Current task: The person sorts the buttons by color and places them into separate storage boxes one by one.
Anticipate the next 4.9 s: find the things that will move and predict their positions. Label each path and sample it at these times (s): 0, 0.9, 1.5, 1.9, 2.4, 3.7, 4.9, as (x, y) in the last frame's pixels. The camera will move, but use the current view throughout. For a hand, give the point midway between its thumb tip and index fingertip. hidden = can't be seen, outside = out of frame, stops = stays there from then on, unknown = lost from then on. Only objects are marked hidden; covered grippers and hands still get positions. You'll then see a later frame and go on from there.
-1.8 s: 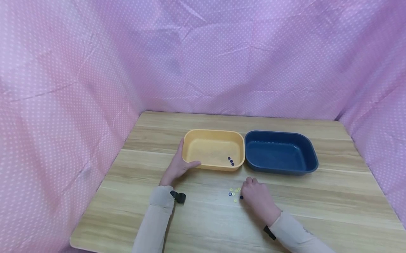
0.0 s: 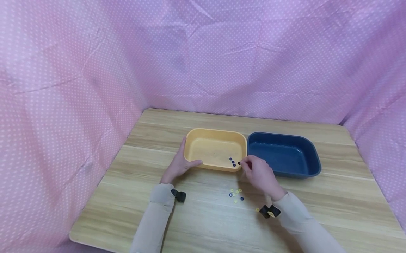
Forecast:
dark blue button: (239, 163) (240, 151) (240, 148) (240, 147) (240, 146) (237, 155) (237, 155)
right hand: (240, 165) (242, 153) (242, 150) (241, 149) (241, 149) (240, 150) (243, 162)

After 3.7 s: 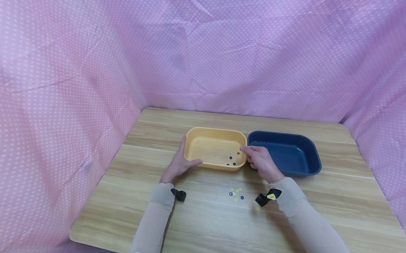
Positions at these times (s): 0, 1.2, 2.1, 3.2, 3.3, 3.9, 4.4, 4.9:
right hand: (241, 149) (244, 161) (242, 176) (228, 193) (229, 194) (234, 191) (230, 195) (234, 193)

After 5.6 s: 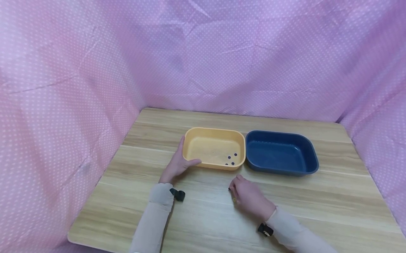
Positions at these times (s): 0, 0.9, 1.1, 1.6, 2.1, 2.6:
dark blue button: (230, 189) (230, 168) (229, 161) (231, 145) (234, 144) (230, 158)
right hand: (232, 192) (232, 171) (231, 165) (233, 150) (236, 147) (237, 149)

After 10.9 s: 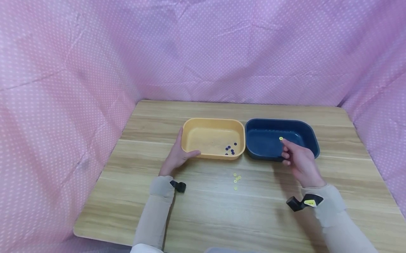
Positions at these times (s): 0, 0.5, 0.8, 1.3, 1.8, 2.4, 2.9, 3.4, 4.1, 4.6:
yellow button: (281, 138) (273, 144) (269, 147) stops
yellow button: (240, 177) (240, 177) hidden hidden hidden (272, 142) (283, 136) (280, 141) (275, 149) (275, 149)
right hand: (282, 141) (260, 154) (240, 180) (243, 180) (244, 179) (273, 144) (284, 137) (258, 156) (240, 177) (238, 177)

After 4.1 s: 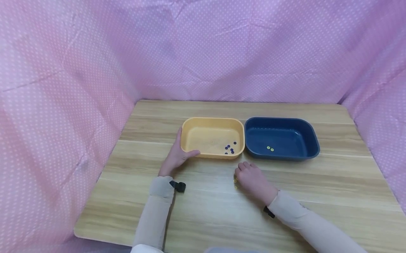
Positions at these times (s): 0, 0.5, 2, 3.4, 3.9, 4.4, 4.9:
yellow button: (236, 178) (236, 178) (236, 178) hidden hidden hidden (246, 162)
right hand: (239, 178) (237, 178) (254, 160) (241, 184) (241, 182) (241, 184) (247, 167)

